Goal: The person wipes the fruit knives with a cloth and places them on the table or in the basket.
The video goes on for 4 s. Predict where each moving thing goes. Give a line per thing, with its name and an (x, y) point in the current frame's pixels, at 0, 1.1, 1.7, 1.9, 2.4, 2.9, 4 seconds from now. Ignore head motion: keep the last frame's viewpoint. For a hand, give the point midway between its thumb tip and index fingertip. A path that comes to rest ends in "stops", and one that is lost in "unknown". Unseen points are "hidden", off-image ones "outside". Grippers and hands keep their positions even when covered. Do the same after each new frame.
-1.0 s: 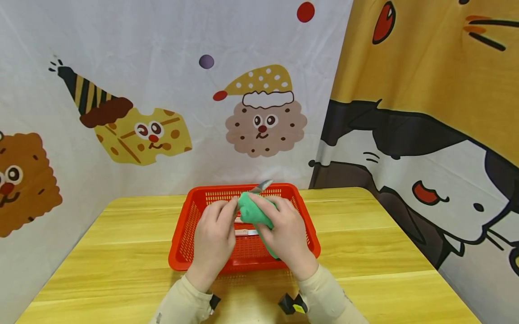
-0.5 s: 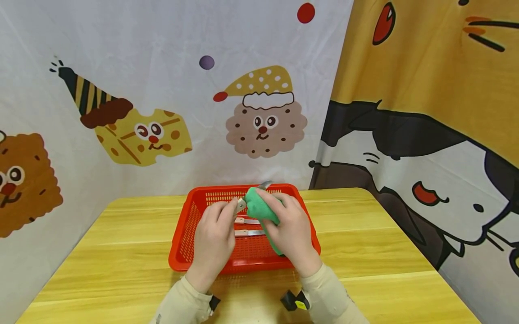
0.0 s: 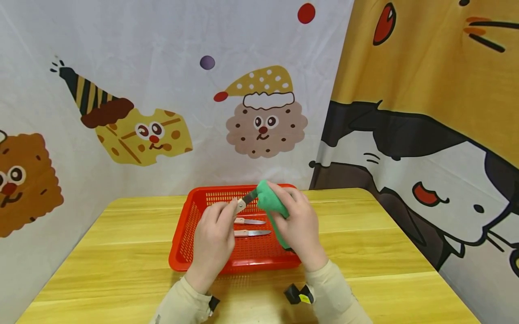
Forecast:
fruit knife with pale pink handle: (242, 203) (242, 204) (240, 205) (239, 206) (238, 208) (239, 207) (251, 193)
green cloth: (272, 205) (286, 203) (304, 204) (312, 206) (324, 209) (325, 215) (329, 222)
left hand: (238, 208) (239, 209) (237, 209) (235, 210) (231, 213) (234, 213) (247, 198)
right hand: (270, 197) (285, 192) (303, 191) (310, 191) (323, 195) (323, 201) (327, 208)

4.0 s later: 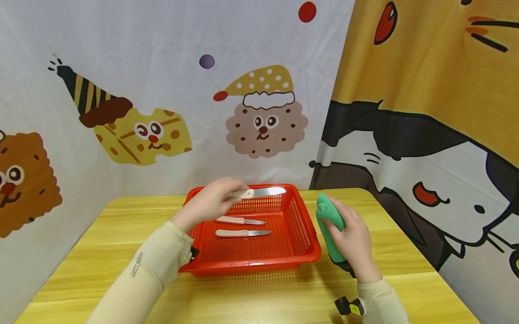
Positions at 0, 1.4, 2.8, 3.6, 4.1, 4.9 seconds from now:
fruit knife with pale pink handle: (251, 193) (251, 204) (244, 222) (242, 226) stops
left hand: (247, 198) (247, 207) (242, 223) (241, 220) (247, 207) (240, 199)

